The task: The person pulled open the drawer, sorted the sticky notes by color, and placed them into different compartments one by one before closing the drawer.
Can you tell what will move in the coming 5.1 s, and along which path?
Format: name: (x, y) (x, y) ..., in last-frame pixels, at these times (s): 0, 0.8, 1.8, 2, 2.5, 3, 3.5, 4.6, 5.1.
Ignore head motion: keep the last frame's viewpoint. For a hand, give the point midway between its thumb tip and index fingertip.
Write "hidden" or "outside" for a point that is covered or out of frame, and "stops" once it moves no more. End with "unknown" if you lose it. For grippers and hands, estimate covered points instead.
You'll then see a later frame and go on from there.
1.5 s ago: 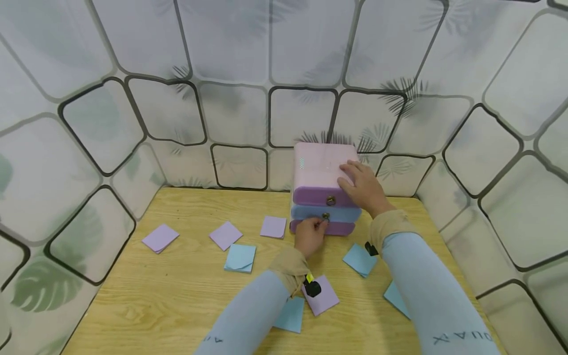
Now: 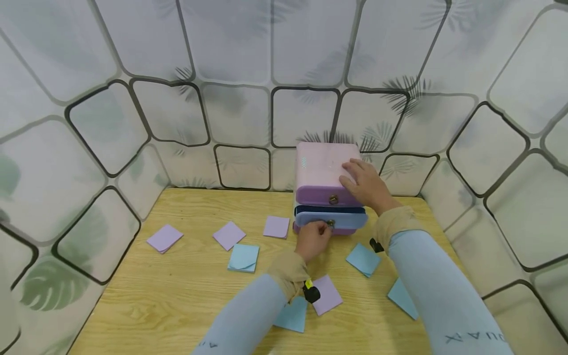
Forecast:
blue plastic drawer: (331, 216) (334, 227) (333, 234) stops
left hand: (329, 231) (336, 256) (330, 270) (327, 275) (320, 294) (320, 290) stops

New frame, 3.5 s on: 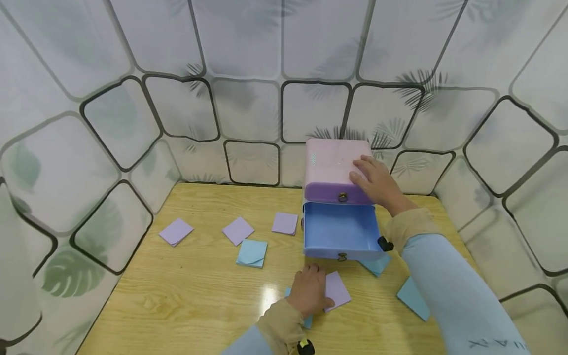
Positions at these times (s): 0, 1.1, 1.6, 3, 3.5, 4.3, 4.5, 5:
purple sticky note pad: (335, 291) (335, 291) (335, 291) (342, 290) (341, 267) (339, 222) (342, 223) (343, 227)
left hand: (328, 288) (330, 287) (331, 286) (341, 283) (337, 257) (333, 211) (336, 210) (338, 214)
right hand: (352, 167) (394, 221) (381, 244) (380, 251) stops

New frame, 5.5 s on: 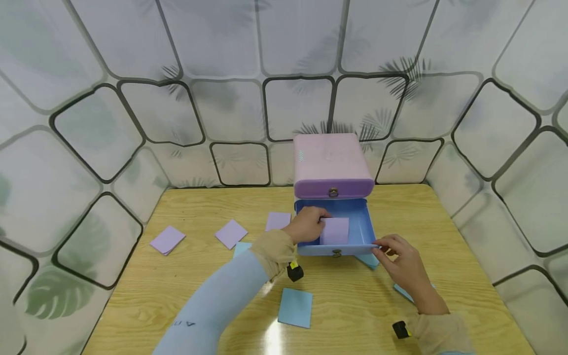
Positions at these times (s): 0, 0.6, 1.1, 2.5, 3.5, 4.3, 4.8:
left hand: (329, 219) (325, 225) (321, 227) (277, 210) (278, 225) (277, 225) (274, 218)

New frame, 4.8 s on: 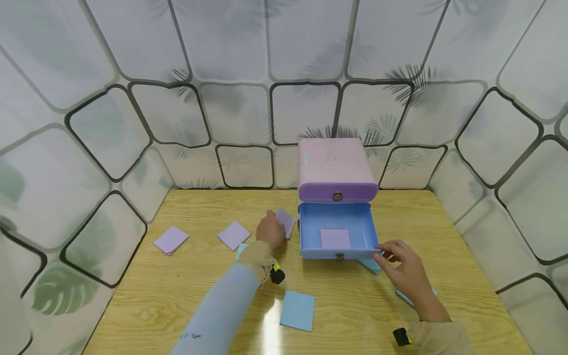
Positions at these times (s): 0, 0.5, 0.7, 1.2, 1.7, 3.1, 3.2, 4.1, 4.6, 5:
purple sticky note pad: (285, 223) (284, 220) (284, 215) (281, 205) (279, 206) (317, 225) (321, 226) (337, 231) stops
left hand: (277, 220) (278, 214) (278, 211) (275, 202) (271, 201) (311, 213) (315, 214) (331, 217) (331, 218) (330, 223)

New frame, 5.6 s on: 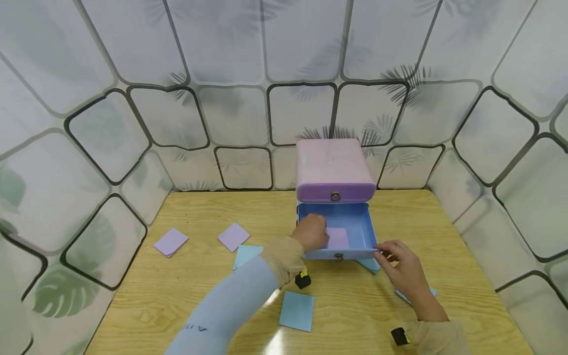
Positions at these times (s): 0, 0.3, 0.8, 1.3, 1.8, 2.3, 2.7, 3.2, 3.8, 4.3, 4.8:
left hand: (325, 235) (327, 234) (329, 233) (328, 233) (330, 226) (311, 226) (266, 223) (236, 226) (231, 237) stops

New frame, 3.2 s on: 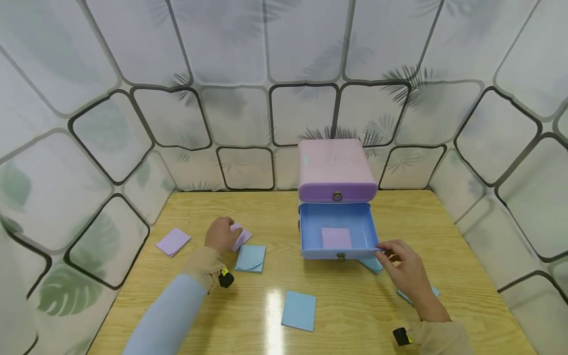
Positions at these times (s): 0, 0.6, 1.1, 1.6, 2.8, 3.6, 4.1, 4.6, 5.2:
purple sticky note pad: (239, 236) (239, 235) (237, 235) (237, 234) (234, 233) (233, 231) (233, 218) (250, 210) (273, 210)
left hand: (238, 226) (233, 237) (233, 235) (233, 235) (232, 234) (227, 227) (230, 214) (247, 205) (270, 206)

